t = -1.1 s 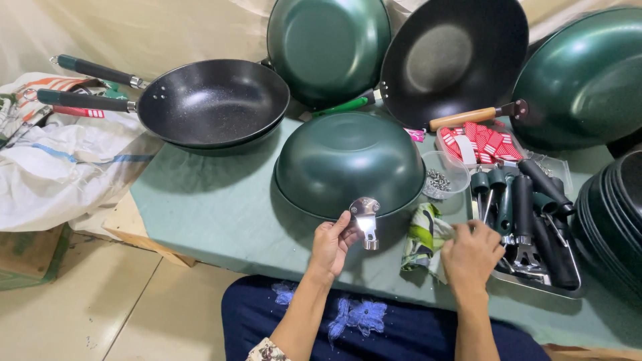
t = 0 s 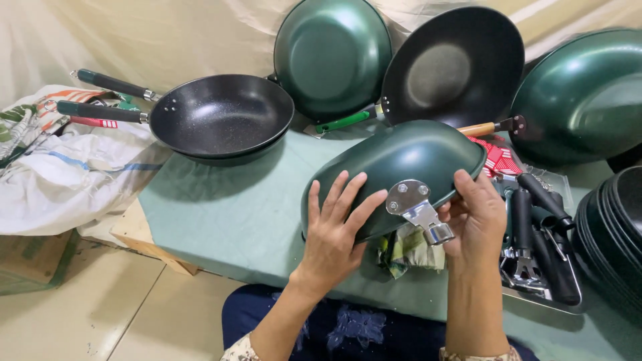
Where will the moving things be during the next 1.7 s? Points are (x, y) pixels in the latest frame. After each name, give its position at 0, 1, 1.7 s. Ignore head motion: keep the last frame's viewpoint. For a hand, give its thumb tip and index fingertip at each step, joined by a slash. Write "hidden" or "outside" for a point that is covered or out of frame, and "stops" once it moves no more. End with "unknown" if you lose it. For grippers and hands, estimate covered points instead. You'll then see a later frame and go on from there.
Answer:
green wok with black interior and metal handle bracket: (393, 175) (346, 169) (351, 189)
green and white patterned cloth: (411, 251) (421, 234) (437, 226)
left hand: (365, 217)/(384, 192) (301, 162)/(292, 118) (301, 171)/(293, 136)
right hand: (460, 171)/(458, 168) (399, 248)/(400, 229) (451, 257)/(451, 239)

